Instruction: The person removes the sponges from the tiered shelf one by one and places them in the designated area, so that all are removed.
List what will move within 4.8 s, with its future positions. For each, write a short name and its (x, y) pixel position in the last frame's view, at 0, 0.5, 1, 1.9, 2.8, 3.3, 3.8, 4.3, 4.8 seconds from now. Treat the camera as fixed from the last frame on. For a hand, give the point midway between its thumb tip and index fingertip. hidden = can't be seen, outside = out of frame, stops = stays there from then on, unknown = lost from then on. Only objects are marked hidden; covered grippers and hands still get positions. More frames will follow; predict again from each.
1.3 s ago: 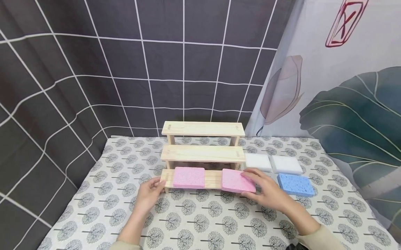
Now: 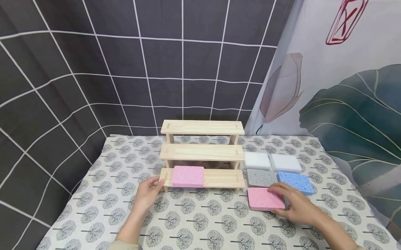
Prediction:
pink sponge: (188, 176) (188, 176) (188, 176) (188, 176) (188, 176) (189, 176) (198, 177) (221, 178) (245, 182)
right hand: (273, 202) (264, 191) (245, 178) (222, 173) (202, 178) (195, 180) (206, 181) (229, 182) (255, 187)

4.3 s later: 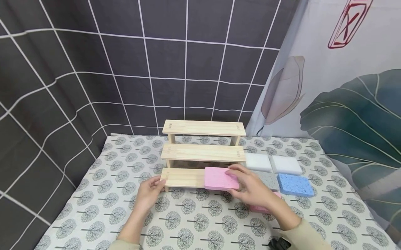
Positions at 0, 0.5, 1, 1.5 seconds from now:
pink sponge: (222, 178) (246, 183) (271, 191) (298, 198)
right hand: (230, 183) (256, 188) (280, 196) (307, 204)

